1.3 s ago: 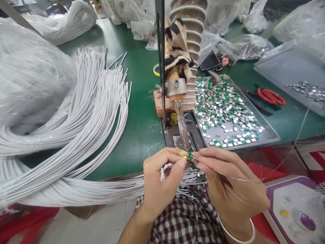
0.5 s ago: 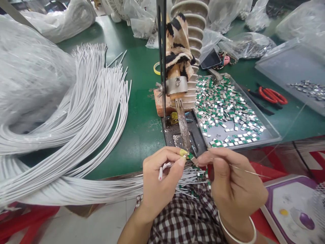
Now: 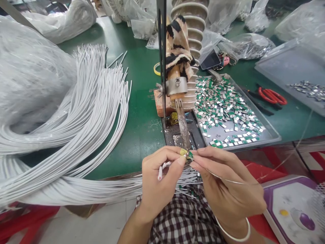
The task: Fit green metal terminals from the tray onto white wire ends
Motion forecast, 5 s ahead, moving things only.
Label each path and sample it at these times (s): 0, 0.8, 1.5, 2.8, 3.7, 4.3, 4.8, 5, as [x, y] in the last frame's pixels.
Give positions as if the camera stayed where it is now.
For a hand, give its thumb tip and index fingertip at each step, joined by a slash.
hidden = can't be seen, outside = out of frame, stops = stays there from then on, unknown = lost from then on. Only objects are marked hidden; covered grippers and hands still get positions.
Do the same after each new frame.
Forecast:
bunch of white wires: [162, 169] [165, 166] [161, 163] [162, 168] [164, 201] [176, 197] [174, 192] [170, 185]
thin solder wire: [229, 180] [236, 166] [229, 179] [234, 173] [216, 227] [234, 196] [228, 170] [230, 166]
left hand: [180, 156]/[187, 168] [183, 160]/[185, 172] [183, 159]/[183, 169] [181, 162]/[182, 173] [149, 192]/[189, 187] [190, 184]/[192, 192] [190, 183]/[194, 189] [189, 180]/[192, 180]
right hand: [196, 161]/[194, 158] [205, 158]/[196, 156] [194, 163]/[193, 159] [203, 160]/[197, 153] [175, 201]/[170, 196] [197, 186]/[194, 187] [200, 176]/[202, 195] [212, 135]/[208, 137]

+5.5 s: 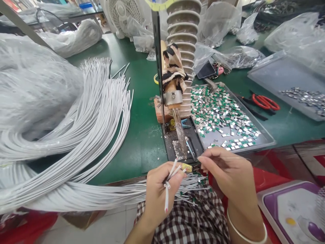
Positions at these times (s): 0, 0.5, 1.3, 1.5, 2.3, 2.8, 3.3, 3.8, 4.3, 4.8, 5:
bunch of white wires: [168, 182] [167, 181] [165, 175] [163, 177] [147, 194] [147, 195] [162, 178] [164, 173] [163, 175] [164, 172] [163, 173]
thin solder wire: [231, 159] [228, 178] [225, 176] [225, 174] [214, 160] [227, 169] [226, 161] [226, 180] [230, 180] [230, 178] [227, 181]
green metal terminal: hidden [190, 165] [188, 158] [188, 161] [175, 178] [176, 179] [187, 165] [189, 159] [188, 162] [189, 159] [188, 158]
small blue metal pick: [190, 148] [190, 148] [190, 148] [190, 148] [185, 159] [193, 165] hidden hidden hidden hidden hidden
left hand: [180, 170]/[186, 181] [181, 168]/[190, 176] [178, 161]/[184, 170] [178, 163]/[185, 173] [164, 180]/[169, 189] [165, 181]/[169, 190] [175, 166]/[180, 176] [178, 161]/[183, 171] [178, 164]/[181, 174] [178, 162]/[181, 171] [178, 163]/[181, 171]
right hand: [200, 155]/[201, 161] [192, 168]/[193, 169] [196, 164]/[192, 160] [195, 166]/[192, 163] [191, 160]/[189, 170] [198, 169]/[200, 180] [204, 149]/[192, 148] [196, 167]/[193, 162] [197, 172]/[195, 169] [198, 165]/[196, 163] [195, 165]/[191, 161]

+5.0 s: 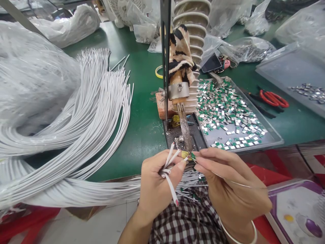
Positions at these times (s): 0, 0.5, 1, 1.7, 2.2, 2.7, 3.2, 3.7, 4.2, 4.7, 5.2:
bunch of white wires: [166, 171] [168, 174] [169, 176] [167, 171] [177, 185] [177, 196] [172, 187] [172, 187] [171, 184] [173, 178] [173, 180]
thin solder wire: [236, 183] [235, 170] [229, 169] [234, 182] [242, 179] [245, 190] [236, 173] [235, 170] [310, 175] [233, 166] [236, 175]
left hand: [181, 161]/[185, 170] [184, 166]/[187, 173] [183, 165]/[185, 177] [183, 161]/[186, 171] [189, 175]/[192, 183] [190, 184]/[195, 188] [188, 174]/[192, 182] [191, 176]/[193, 180] [191, 176]/[194, 174] [185, 165]/[192, 174] [183, 165]/[191, 175]
right hand: [200, 164]/[197, 161] [205, 163]/[198, 167] [201, 161]/[190, 169] [201, 165]/[198, 161] [213, 170]/[204, 165] [199, 179]/[198, 182] [200, 172]/[195, 174] [201, 172]/[200, 185] [214, 127]/[213, 132] [199, 159]/[196, 161] [207, 161]/[196, 161]

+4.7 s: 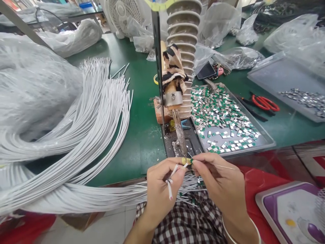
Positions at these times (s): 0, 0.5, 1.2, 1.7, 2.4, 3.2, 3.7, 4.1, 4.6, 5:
bunch of white wires: [170, 181] [169, 183] [165, 180] [165, 180] [166, 178] [163, 176] [192, 204] [177, 200] [172, 192] [170, 185]
thin solder wire: [226, 167] [228, 176] [226, 181] [227, 179] [227, 170] [223, 175] [235, 203] [229, 187] [224, 173] [224, 171]
green metal terminal: [192, 161] [191, 165] [188, 158] [189, 161] [187, 161] [183, 159] hidden hidden hidden hidden
left hand: [182, 167]/[188, 176] [179, 168]/[186, 177] [178, 164]/[185, 172] [178, 166]/[186, 174] [180, 167]/[185, 178] [177, 166]/[179, 177] [187, 189]/[199, 194] [190, 187]/[189, 195] [194, 186]/[190, 191] [185, 174]/[189, 177]
right hand: [194, 162]/[191, 164] [202, 164]/[191, 163] [195, 166]/[190, 163] [197, 168]/[193, 165] [200, 161]/[190, 162] [197, 169]/[193, 167] [193, 187]/[192, 189] [196, 184]/[192, 188] [197, 179]/[202, 197] [212, 138]/[212, 143]

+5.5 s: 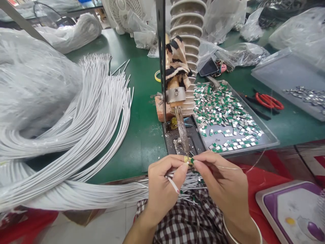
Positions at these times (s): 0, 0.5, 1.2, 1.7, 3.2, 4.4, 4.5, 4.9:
bunch of white wires: [172, 182] [171, 181] [167, 182] [166, 173] [183, 199] [175, 197] [177, 198] [174, 187]
thin solder wire: [229, 168] [230, 179] [233, 169] [234, 179] [237, 190] [233, 182] [232, 175] [231, 168]
left hand: [184, 166]/[190, 175] [181, 161]/[188, 171] [183, 165]/[187, 173] [183, 164]/[184, 174] [188, 188]/[190, 177] [185, 174]/[187, 190] [189, 177]/[188, 189] [183, 172]/[188, 173]
right hand: [196, 161]/[192, 162] [201, 167]/[196, 165] [206, 164]/[198, 170] [203, 166]/[198, 161] [193, 185]/[192, 181] [196, 179]/[190, 183] [196, 178]/[193, 186] [219, 137]/[211, 137]

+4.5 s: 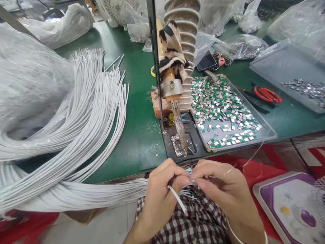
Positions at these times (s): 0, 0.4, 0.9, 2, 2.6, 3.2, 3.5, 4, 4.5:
bunch of white wires: [176, 195] [173, 184] [175, 178] [170, 176] [175, 173] [167, 166] [164, 167] [190, 185] [196, 181]
thin solder wire: [231, 169] [230, 163] [229, 155] [230, 172] [220, 162] [229, 172] [225, 169] [243, 201] [240, 189]
green metal terminal: hidden hidden [196, 155] [188, 153] [189, 156] [186, 153] [184, 153] [198, 163] hidden
left hand: [188, 173]/[187, 185] [182, 168]/[187, 170] [185, 163]/[190, 171] [178, 156]/[184, 166] [183, 162]/[187, 171] [179, 157]/[182, 167] [178, 159]/[179, 169] [192, 173]/[196, 185] [187, 179]/[193, 189]
right hand: [195, 175]/[191, 183] [217, 132]/[209, 132] [201, 151]/[199, 152] [197, 158]/[192, 157] [194, 156]/[189, 159] [195, 160]/[192, 156] [197, 163]/[192, 160] [198, 183]/[194, 177] [201, 179]/[196, 181]

